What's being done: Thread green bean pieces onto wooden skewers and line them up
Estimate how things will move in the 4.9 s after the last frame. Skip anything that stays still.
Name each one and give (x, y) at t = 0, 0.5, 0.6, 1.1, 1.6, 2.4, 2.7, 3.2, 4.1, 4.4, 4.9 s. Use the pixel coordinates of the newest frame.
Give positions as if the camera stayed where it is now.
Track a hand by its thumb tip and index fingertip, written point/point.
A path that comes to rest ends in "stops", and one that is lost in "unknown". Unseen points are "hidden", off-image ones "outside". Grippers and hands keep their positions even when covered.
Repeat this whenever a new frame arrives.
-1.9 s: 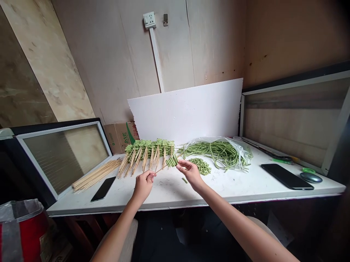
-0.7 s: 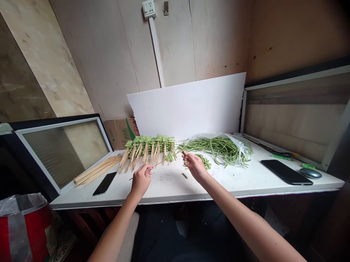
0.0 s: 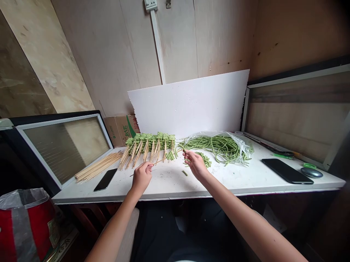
left hand: (149, 165)/(153, 166) (146, 168)/(153, 166) (146, 168)/(153, 166) (146, 169)/(153, 166) (144, 170)/(153, 166) (146, 166)/(152, 164) (147, 167)/(153, 165) (144, 171)/(153, 165) stops

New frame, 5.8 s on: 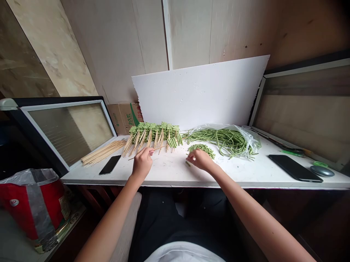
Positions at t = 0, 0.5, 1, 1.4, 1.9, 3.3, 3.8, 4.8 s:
short green bean piece: (187, 162) (187, 147) (188, 142) (188, 142) (188, 142) (187, 144) (187, 140) (193, 134)
right hand: (184, 161)/(189, 161) (188, 149)/(189, 150) (195, 138)/(190, 140) (194, 139)/(191, 141) (194, 140)/(191, 141) (190, 142)/(188, 143) (188, 140)/(186, 142) (195, 136)/(191, 137)

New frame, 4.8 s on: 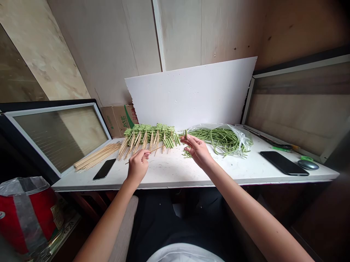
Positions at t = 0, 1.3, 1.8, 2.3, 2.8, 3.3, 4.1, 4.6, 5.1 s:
wooden skewer with green bean pieces: (163, 146) (162, 148) (162, 148) (164, 148) (163, 148) (160, 150) (160, 159) stops
short green bean piece: (186, 135) (185, 136) (185, 136) (181, 141) (180, 140) hidden hidden hidden hidden
left hand: (144, 155)/(150, 154) (142, 157)/(151, 154) (143, 156)/(151, 154) (143, 159)/(152, 155) (145, 155)/(151, 154) (146, 156)/(150, 157) (149, 163)/(151, 165) stops
right hand: (188, 136)/(184, 137) (187, 136)/(184, 138) (187, 137)/(185, 138) (183, 139)/(182, 144) (182, 142)/(180, 140) (198, 139)/(198, 142) (206, 146)/(209, 152) (230, 145)/(226, 142) (237, 143)/(235, 138)

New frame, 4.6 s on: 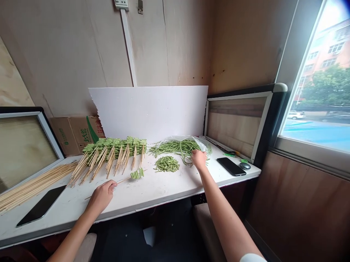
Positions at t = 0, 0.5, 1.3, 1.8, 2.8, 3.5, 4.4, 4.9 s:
right hand: (195, 154)/(191, 152) (199, 152)/(198, 148) (182, 161)/(183, 163) (181, 162)/(181, 161) (198, 155)/(197, 154) (197, 153)/(197, 152) (196, 153)/(195, 150) (188, 148)/(188, 145)

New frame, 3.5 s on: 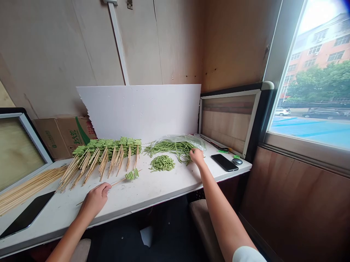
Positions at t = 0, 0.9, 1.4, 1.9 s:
right hand: (192, 151)/(192, 150) (191, 151)/(190, 148) (183, 146)/(183, 143) (194, 140)/(191, 134)

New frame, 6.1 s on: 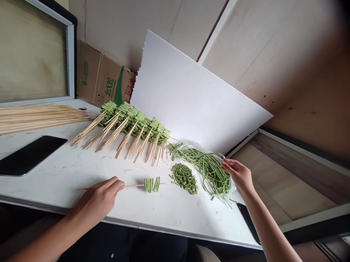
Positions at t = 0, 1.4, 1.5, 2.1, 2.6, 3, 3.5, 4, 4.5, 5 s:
wooden skewer with green bean pieces: (138, 186) (131, 188) (134, 189) (113, 224) stops
long green bean: (218, 156) (181, 176) (187, 177) (172, 225) hidden hidden hidden hidden hidden outside
left hand: (115, 188)/(122, 190) (114, 188)/(122, 186) (116, 188)/(127, 185) (149, 229)/(159, 232) outside outside outside/(183, 250) outside outside outside/(176, 259)
right hand: (222, 163)/(223, 161) (199, 200)/(201, 194) (204, 203)/(207, 196) (204, 257)/(211, 242) outside unknown

